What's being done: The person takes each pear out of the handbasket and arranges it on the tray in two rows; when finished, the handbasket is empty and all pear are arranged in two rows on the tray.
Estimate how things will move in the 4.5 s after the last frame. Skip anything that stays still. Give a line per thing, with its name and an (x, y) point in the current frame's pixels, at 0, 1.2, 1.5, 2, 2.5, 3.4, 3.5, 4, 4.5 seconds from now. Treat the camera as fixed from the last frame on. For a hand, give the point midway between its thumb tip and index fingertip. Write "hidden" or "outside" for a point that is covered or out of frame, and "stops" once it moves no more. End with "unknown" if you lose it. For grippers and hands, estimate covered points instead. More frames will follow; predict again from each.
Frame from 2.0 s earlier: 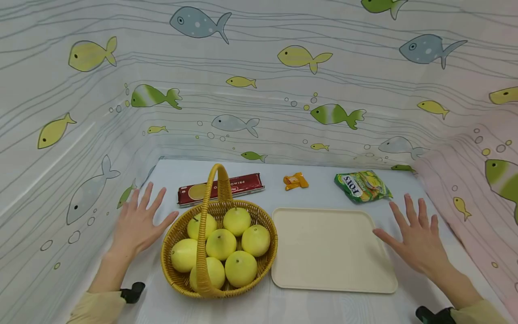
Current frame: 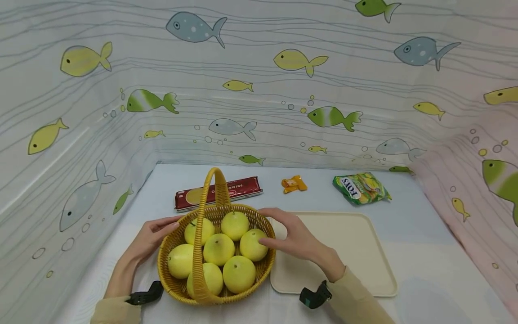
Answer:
yellow pear: (253, 245) (254, 245) (253, 245) (253, 244) (254, 244) (255, 239) (256, 237) (263, 227) (276, 216)
right hand: (254, 229) (245, 244) (245, 245) (245, 247) (245, 246) (247, 239) (248, 238) (257, 227) (270, 215)

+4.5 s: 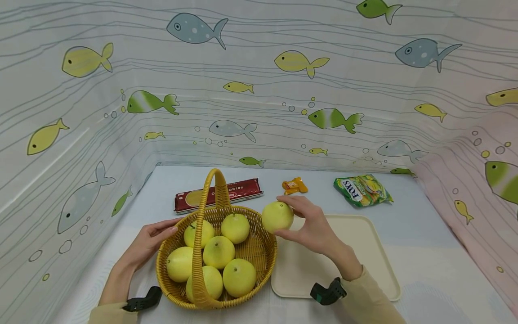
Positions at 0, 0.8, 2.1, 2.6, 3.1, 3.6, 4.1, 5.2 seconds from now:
right hand: (271, 217) (279, 214) (278, 218) (278, 217) (278, 217) (279, 212) (281, 205) (248, 236)

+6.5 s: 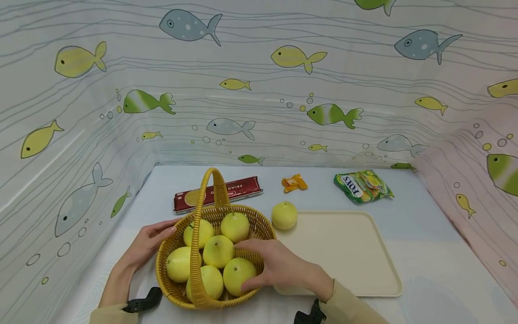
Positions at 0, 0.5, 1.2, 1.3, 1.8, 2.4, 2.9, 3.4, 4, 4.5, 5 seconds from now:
yellow pear: (240, 276) (240, 276) (242, 275) (242, 275) (244, 272) (244, 272) (245, 269) (248, 261) (265, 241) (286, 220) (304, 206)
right hand: (232, 271) (232, 278) (231, 276) (231, 276) (232, 272) (231, 274) (232, 272) (237, 261) (258, 238) (282, 216) (302, 203)

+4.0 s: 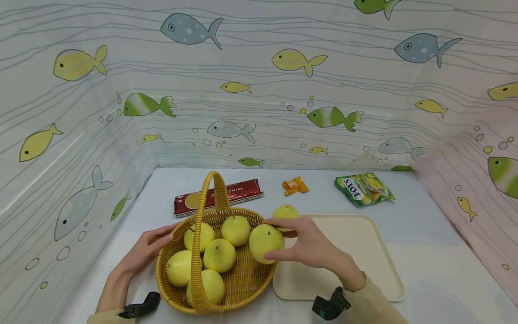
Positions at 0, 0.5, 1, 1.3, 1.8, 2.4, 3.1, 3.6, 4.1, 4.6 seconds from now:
yellow pear: (266, 244) (288, 223) (306, 209) (311, 207) (315, 209) (313, 213) (312, 219) stops
right hand: (260, 241) (283, 219) (303, 205) (308, 203) (310, 205) (306, 210) (306, 214) stops

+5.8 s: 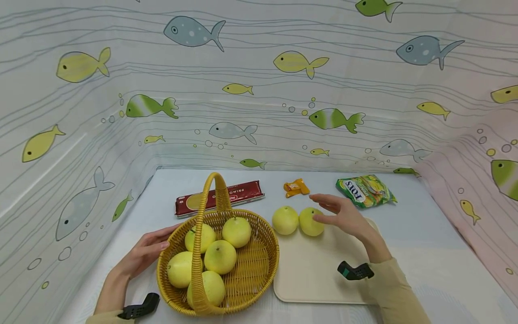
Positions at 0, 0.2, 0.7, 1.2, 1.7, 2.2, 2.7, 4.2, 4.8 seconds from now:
right hand: (308, 208) (309, 205) (309, 200) (302, 200) (289, 208) (262, 216) (239, 222) (232, 226) (232, 228)

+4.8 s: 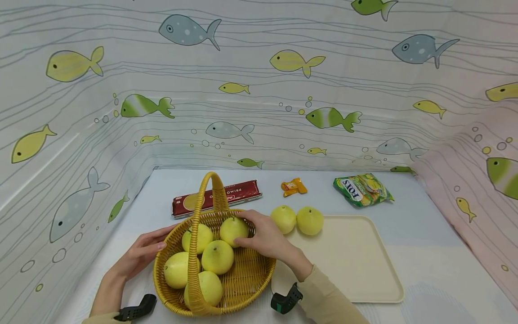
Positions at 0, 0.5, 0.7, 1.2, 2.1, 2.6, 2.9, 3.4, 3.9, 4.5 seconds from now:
yellow pear: (234, 231) (235, 232) (235, 232) (237, 233) (237, 233) (238, 233) (238, 234) (237, 232) (237, 231) (245, 225)

